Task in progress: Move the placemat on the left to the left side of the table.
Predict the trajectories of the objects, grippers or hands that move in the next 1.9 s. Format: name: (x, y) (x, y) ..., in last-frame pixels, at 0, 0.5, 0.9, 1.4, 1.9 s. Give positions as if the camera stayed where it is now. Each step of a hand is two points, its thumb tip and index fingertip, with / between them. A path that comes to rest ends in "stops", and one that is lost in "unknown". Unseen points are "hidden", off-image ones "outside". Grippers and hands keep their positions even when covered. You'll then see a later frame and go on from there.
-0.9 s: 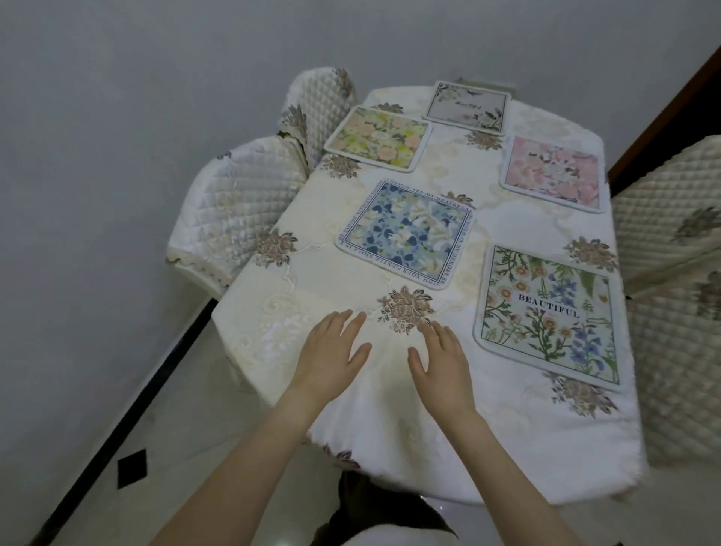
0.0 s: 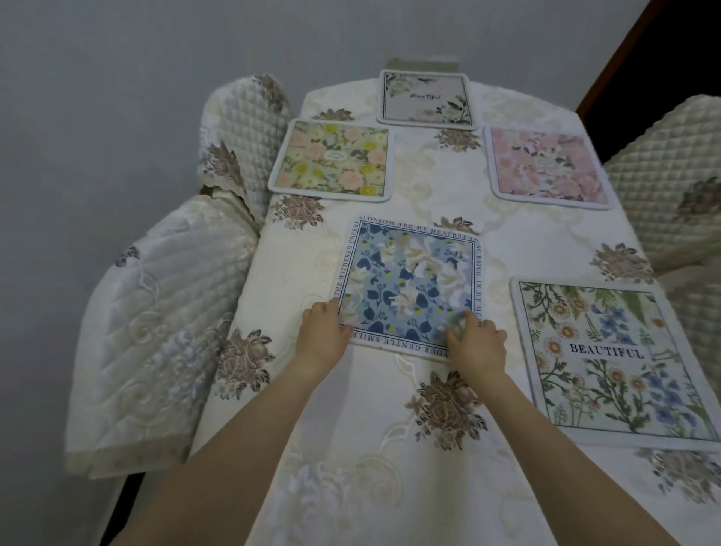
blue floral placemat: (408, 286) (390, 294) (342, 319) (292, 346) (284, 351)
left hand: (348, 324)/(337, 307) (322, 333)/(321, 316) (284, 368)/(277, 350) (238, 399)/(232, 377) (267, 399)/(268, 363)
right hand: (451, 328)/(464, 319) (441, 343)/(450, 336) (402, 364)/(415, 352) (364, 386)/(376, 371) (337, 393)/(342, 359)

